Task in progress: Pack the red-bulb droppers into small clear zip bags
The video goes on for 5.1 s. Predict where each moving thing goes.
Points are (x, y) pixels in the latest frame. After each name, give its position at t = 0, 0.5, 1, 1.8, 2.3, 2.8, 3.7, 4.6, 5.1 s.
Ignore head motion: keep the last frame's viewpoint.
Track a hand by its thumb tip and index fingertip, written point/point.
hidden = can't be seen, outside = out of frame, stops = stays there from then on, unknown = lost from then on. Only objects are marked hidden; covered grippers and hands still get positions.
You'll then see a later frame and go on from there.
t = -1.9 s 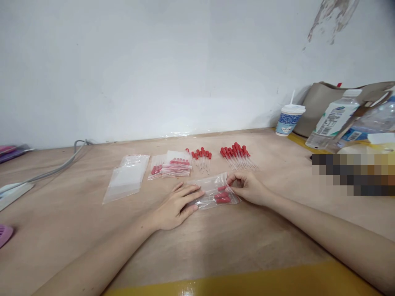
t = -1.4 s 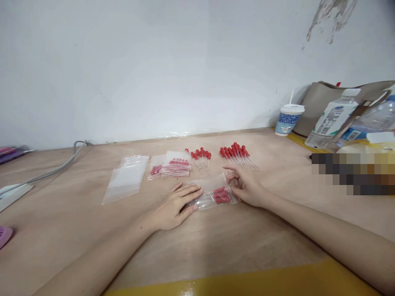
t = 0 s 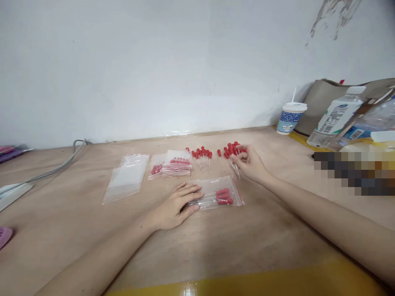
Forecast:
red-bulb dropper: (235, 164) (232, 177) (219, 189) (216, 188) (216, 188) (216, 188) hidden hidden hidden
red-bulb dropper: (220, 158) (220, 158) (220, 158) (222, 157) (224, 151) (246, 166) (231, 184) (220, 181) (215, 184)
right hand: (231, 156)/(235, 149) (237, 171)/(235, 169) (231, 187)/(231, 185) (226, 161)/(227, 159) (224, 158)/(224, 145) (240, 167)/(252, 155) (236, 185)/(233, 182) (227, 180)/(226, 180) (232, 183)/(228, 184)

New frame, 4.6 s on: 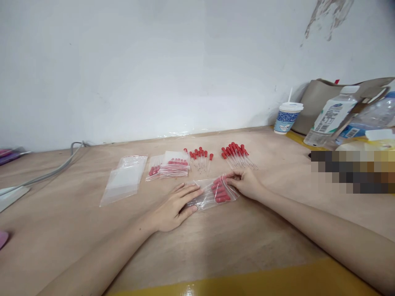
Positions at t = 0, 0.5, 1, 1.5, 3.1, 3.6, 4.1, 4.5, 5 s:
clear zip bag: (212, 192) (212, 194) (212, 194) (212, 194) (179, 160) (176, 160) (172, 160) stops
clear zip bag: hidden hidden hidden hidden (127, 172) (114, 186) (124, 175) (201, 192) hidden
red-bulb dropper: (210, 160) (210, 160) (210, 160) (210, 160) (210, 160) (210, 160) (211, 160) (215, 156) (235, 170)
left hand: (195, 207)/(206, 191) (195, 207)/(205, 191) (195, 207)/(204, 191) (195, 207)/(204, 192) (149, 176)/(141, 173) (132, 182)/(127, 180) (127, 162)/(128, 164) (203, 216)/(210, 195) unknown
right hand: (224, 180)/(224, 181) (230, 183)/(226, 184) (231, 186)/(224, 189) (231, 186)/(225, 185) (183, 166)/(186, 161) unknown

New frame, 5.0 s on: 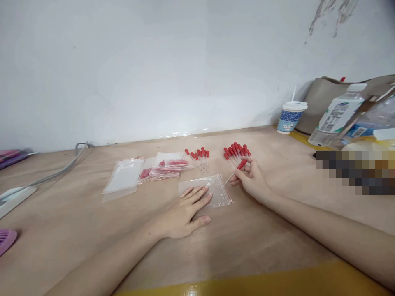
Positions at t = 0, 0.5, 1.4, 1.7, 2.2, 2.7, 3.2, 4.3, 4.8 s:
clear zip bag: hidden hidden (203, 193) (204, 190) (208, 189) (208, 187) (209, 189) (213, 188) (214, 188)
red-bulb dropper: (237, 170) (228, 194) (219, 195) (222, 195) (221, 196) (221, 193) (216, 200) stops
red-bulb dropper: hidden hidden hidden hidden hidden hidden hidden (222, 149) (241, 170)
right hand: (233, 169)/(240, 160) (237, 198)/(239, 188) (224, 190)/(224, 194) (221, 199)/(225, 197) (228, 189)/(234, 188) (229, 186)/(235, 190) (230, 188)/(235, 187) (220, 155)/(221, 144) (242, 167)/(245, 163)

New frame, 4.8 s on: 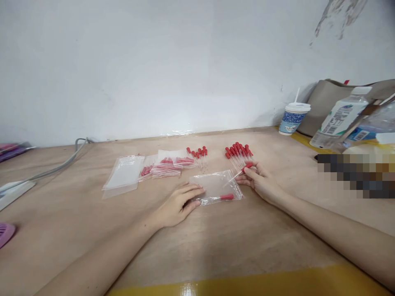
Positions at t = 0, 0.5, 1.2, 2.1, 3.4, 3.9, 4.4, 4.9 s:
red-bulb dropper: (243, 170) (235, 188) (219, 193) stops
red-bulb dropper: hidden hidden hidden hidden (241, 174) (224, 188) (217, 190) (218, 191)
red-bulb dropper: hidden hidden hidden hidden (219, 158) (219, 158) (219, 158) (233, 159)
right hand: (244, 167)/(247, 163) (242, 189)/(236, 188) (234, 188)/(230, 190) unknown

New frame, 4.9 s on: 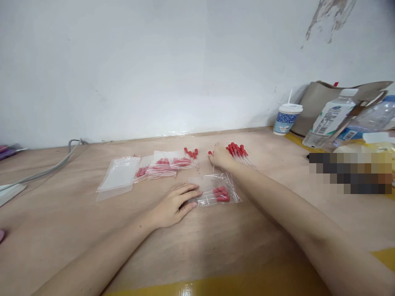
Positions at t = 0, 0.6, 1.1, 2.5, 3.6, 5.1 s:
red-bulb dropper: (229, 159) (249, 160) (244, 169) (213, 187) (213, 187) hidden
red-bulb dropper: (211, 155) (211, 155) (211, 155) (211, 155) hidden (227, 179)
right hand: (209, 156)/(214, 150) (247, 156)/(253, 150) (242, 167)/(249, 166) (231, 171)/(231, 172) unknown

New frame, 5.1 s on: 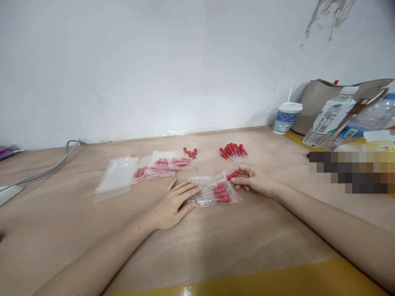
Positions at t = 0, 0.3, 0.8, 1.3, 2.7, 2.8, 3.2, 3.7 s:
red-bulb dropper: (226, 179) (220, 182) (217, 182) (212, 181) hidden hidden hidden hidden
bunch of red-bulb droppers: (191, 155) (191, 155) (191, 155) (191, 155) (192, 154) (194, 154) (216, 155) (220, 157)
right hand: (231, 180)/(232, 177) (227, 181)/(222, 179) (224, 181)/(220, 179) (224, 176)/(219, 177) (190, 157)/(188, 158) (193, 158)/(192, 158) (216, 162)/(214, 162) (217, 181)/(220, 177)

